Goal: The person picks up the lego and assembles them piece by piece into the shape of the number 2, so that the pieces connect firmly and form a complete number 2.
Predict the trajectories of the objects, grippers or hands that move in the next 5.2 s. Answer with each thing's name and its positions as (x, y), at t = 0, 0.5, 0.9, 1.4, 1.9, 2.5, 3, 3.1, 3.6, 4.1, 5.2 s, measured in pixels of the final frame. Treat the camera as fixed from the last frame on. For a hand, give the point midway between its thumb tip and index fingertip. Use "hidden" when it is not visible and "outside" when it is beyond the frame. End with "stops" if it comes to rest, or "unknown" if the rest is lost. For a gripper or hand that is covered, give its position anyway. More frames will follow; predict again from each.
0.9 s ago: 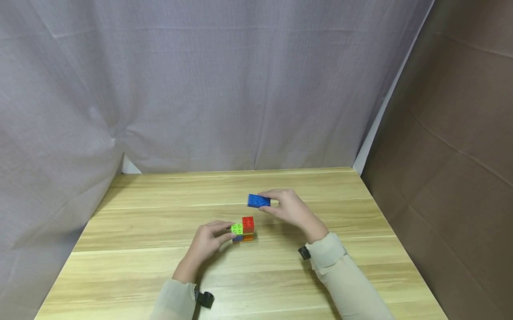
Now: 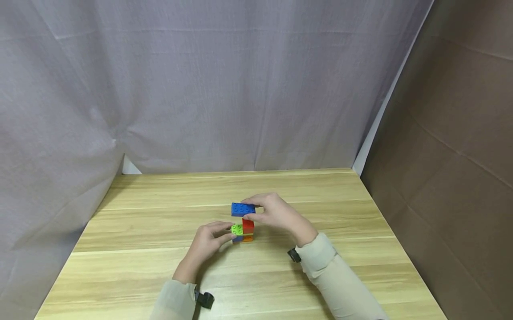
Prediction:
flat blue lego brick: (243, 210) (239, 216) (239, 220) stops
right hand: (251, 210) (248, 216) (247, 221) stops

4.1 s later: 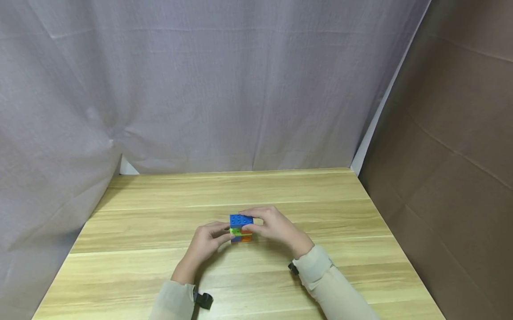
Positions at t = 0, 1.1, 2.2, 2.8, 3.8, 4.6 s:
right hand: (250, 221) (249, 222) (252, 221) (257, 222) (260, 217) (262, 214)

